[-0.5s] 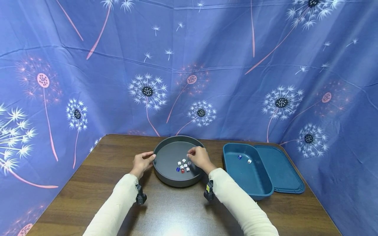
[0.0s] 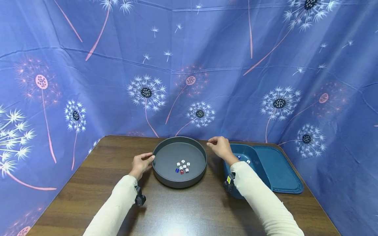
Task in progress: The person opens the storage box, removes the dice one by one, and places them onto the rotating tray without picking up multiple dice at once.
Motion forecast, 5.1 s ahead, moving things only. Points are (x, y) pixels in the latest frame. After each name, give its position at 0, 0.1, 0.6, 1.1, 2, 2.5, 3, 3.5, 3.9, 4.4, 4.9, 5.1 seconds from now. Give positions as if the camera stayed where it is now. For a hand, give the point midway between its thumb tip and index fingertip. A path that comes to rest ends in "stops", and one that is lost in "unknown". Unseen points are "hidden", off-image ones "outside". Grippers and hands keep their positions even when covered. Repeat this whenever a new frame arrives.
blue die: (239, 157) (239, 157) (239, 157) (239, 157) (237, 159) (238, 152) (223, 138) (204, 141) (193, 158) (191, 168) stops
right hand: (211, 143) (217, 143) (239, 149) (245, 157) (243, 161) (243, 153) (227, 139) (207, 142) (196, 159) (194, 169) (200, 153) (208, 148)

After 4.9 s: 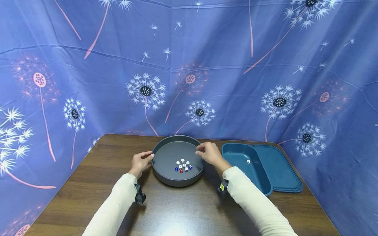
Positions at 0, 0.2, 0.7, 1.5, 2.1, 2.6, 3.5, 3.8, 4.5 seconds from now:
white die: (248, 161) (248, 161) (248, 161) (248, 161) hidden hidden hidden (224, 148) (184, 156)
right hand: (199, 152) (208, 147) (235, 145) (251, 156) (251, 163) (252, 162) (246, 156) (227, 150) (187, 158)

